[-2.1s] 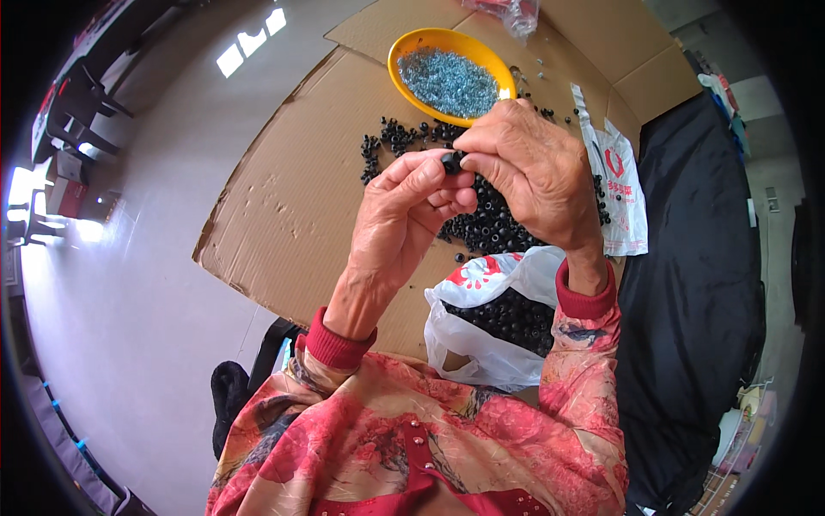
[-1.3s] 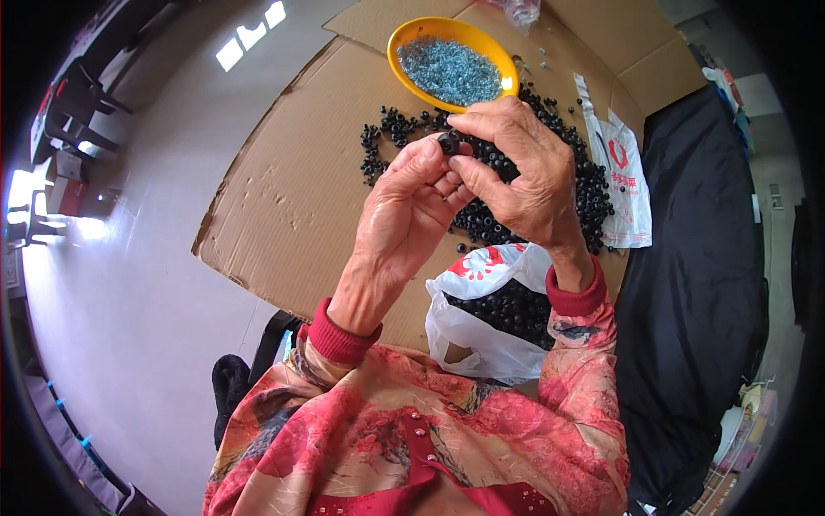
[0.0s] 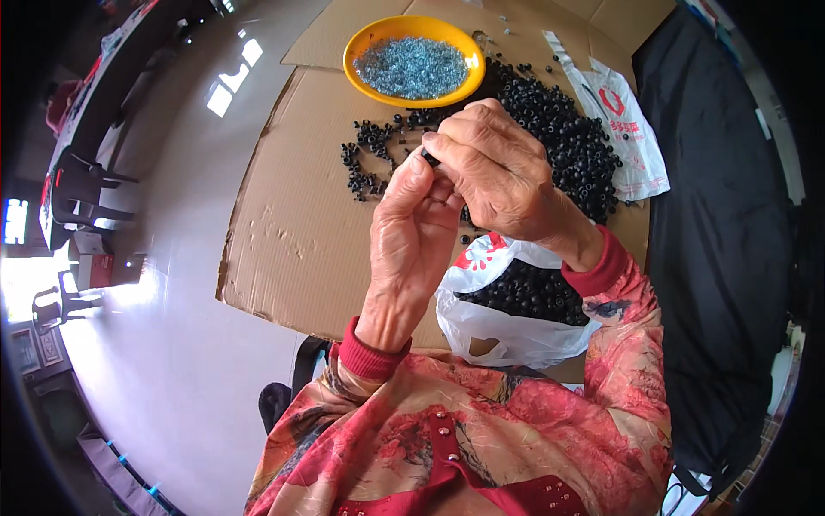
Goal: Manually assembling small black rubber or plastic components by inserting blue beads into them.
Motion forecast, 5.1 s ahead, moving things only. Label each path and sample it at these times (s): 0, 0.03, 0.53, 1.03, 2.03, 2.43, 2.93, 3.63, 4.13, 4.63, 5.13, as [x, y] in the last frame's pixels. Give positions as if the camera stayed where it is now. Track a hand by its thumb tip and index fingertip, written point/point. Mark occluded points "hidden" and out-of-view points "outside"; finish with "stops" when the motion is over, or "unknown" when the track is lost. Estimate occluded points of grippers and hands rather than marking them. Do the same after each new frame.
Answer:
round black plastic component: [429, 157] [434, 155] [534, 251] hidden hidden hidden hidden hidden hidden hidden hidden
round black plastic component: hidden hidden hidden hidden hidden hidden hidden hidden [465, 153] [432, 164] [432, 161]
left hand: [414, 158]/[433, 138] [419, 157]/[440, 137] [427, 196]/[438, 181] [477, 295]/[459, 244] [471, 305]/[463, 274] [373, 234]/[365, 223] [365, 222]/[353, 204] [454, 226]/[454, 209] [451, 170]/[443, 147] [418, 169]/[430, 148] [416, 162]/[433, 151]
right hand: [439, 163]/[433, 137] [442, 162]/[436, 138] [541, 257]/[543, 240] [517, 255]/[511, 233] [470, 179]/[462, 170] [374, 177]/[369, 176] [442, 136]/[441, 130] [478, 156]/[469, 149] [473, 154]/[457, 153] [449, 169]/[443, 153] [439, 175]/[427, 153]

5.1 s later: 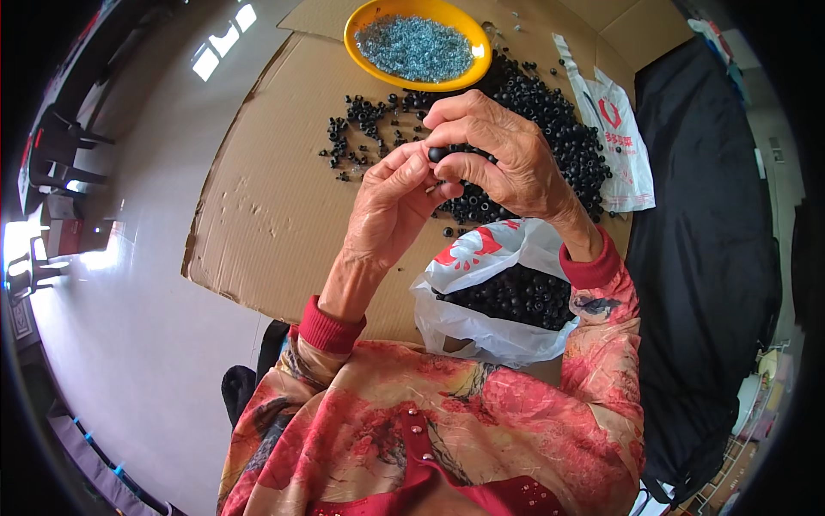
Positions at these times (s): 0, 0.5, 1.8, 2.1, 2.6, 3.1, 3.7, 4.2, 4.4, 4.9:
round black plastic component: [437, 154] [428, 157] [312, 129] [368, 125] [426, 135] [385, 114] [329, 120] [342, 123] [359, 126] [409, 130]
tiny blue bead: hidden hidden hidden [392, 112] [428, 131] hidden hidden hidden hidden hidden
left hand: [418, 152]/[438, 143] [411, 150]/[434, 152] [298, 141]/[315, 131] [349, 133]/[375, 122] [404, 140]/[426, 130] [363, 121]/[391, 109] [306, 130]/[338, 115] [324, 131]/[348, 120] [339, 134]/[364, 122] [388, 134]/[412, 127]
right hand: [443, 169]/[435, 145] [442, 169]/[434, 146] [372, 160]/[377, 159] [400, 115]/[393, 104] [438, 136]/[429, 123] [458, 77]/[443, 62] [424, 177]/[426, 177] [397, 193]/[399, 190] [400, 198]/[401, 195] [447, 132]/[454, 111]

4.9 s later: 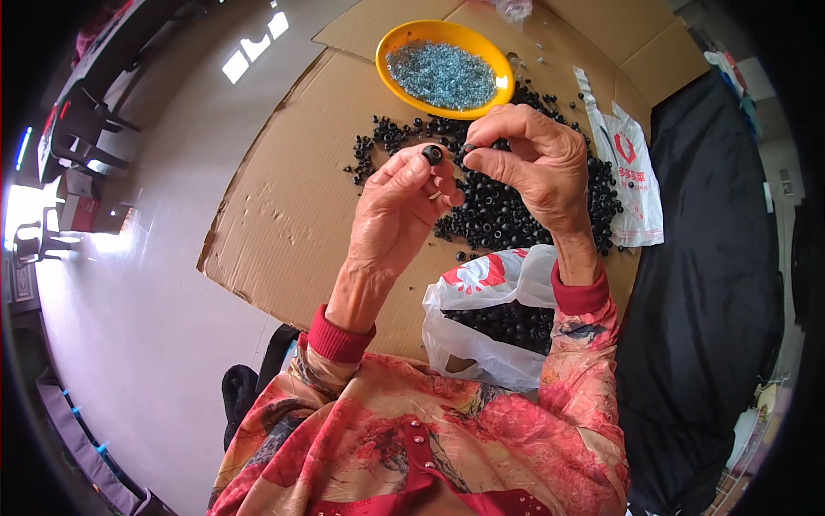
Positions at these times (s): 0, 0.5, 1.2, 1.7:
round black plastic component: [432, 155] [445, 160] [447, 166] [453, 167]
small black plastic plug: [467, 151] [452, 159] [457, 165] hidden
left hand: [413, 157]/[435, 152] [428, 165]/[445, 152] [421, 165]/[446, 159] [430, 168]/[448, 155]

